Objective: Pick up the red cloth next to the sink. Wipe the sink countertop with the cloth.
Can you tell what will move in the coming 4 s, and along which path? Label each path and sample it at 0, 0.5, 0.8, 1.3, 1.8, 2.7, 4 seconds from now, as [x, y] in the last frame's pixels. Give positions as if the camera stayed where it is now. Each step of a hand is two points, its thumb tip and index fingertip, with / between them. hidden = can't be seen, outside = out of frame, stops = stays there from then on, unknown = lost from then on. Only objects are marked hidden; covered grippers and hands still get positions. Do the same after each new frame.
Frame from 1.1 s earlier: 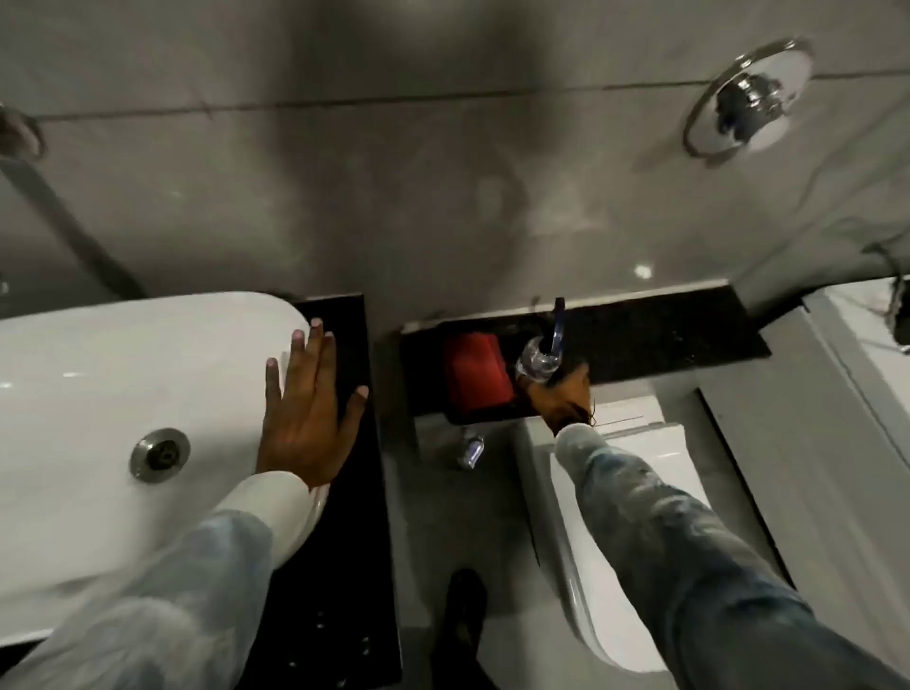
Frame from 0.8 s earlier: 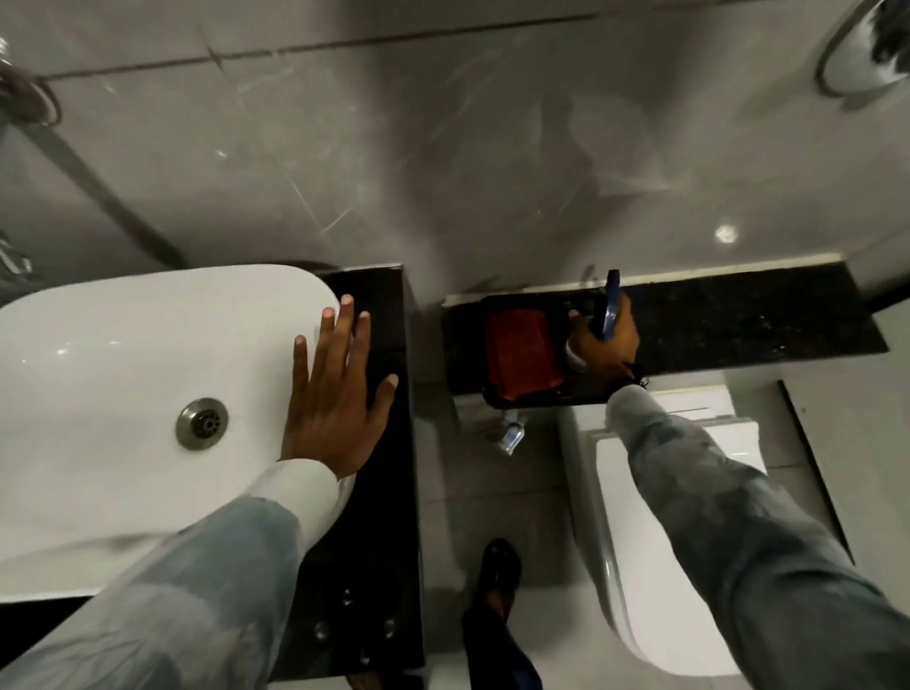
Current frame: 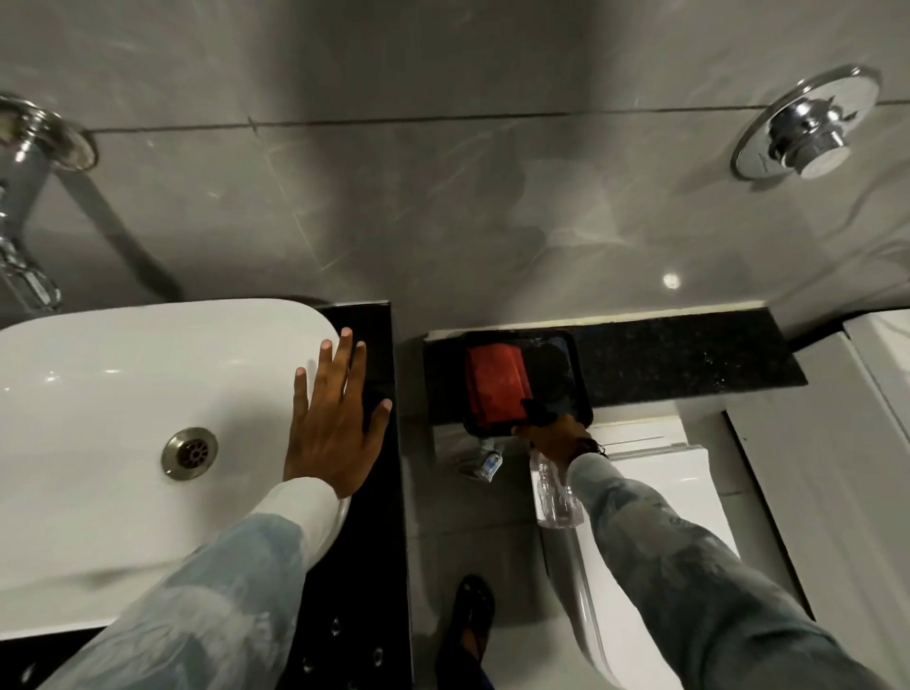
red cloth: [498, 381] [498, 381] [498, 381] [498, 381] [499, 381] [363, 689] [195, 673]
clear spray bottle with blue trigger: [553, 477] [568, 367] stops
left hand: [384, 399]/[356, 346] [387, 402]/[362, 344] [388, 401]/[365, 347] [480, 352]/[469, 350] [490, 365]/[481, 354] [344, 636]/[354, 609] outside/[217, 630]
right hand: [510, 428]/[527, 412] [564, 345]/[581, 336] [552, 361]/[584, 354] [511, 391]/[533, 406] [498, 395]/[512, 402] outside [173, 558]/[197, 459]

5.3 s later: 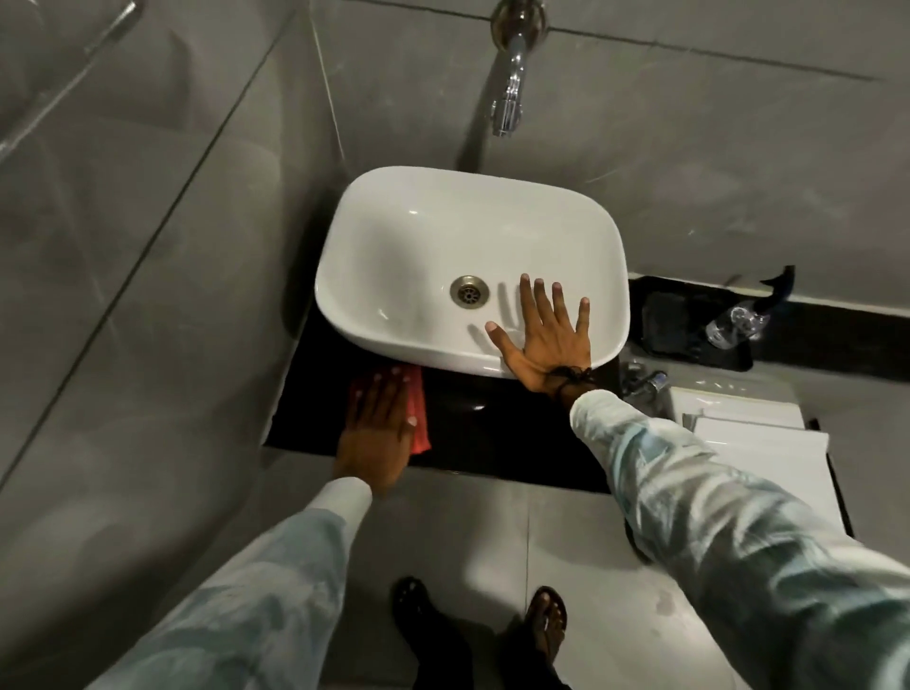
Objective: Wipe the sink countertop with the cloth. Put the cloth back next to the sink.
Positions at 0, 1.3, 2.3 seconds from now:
red cloth: [391, 407] [498, 464] [688, 321]
left hand: [404, 424]/[396, 389] [467, 436]/[477, 427] [684, 294]/[687, 291]
right hand: [493, 324]/[528, 277] [491, 494]/[498, 497] [683, 349]/[673, 355]

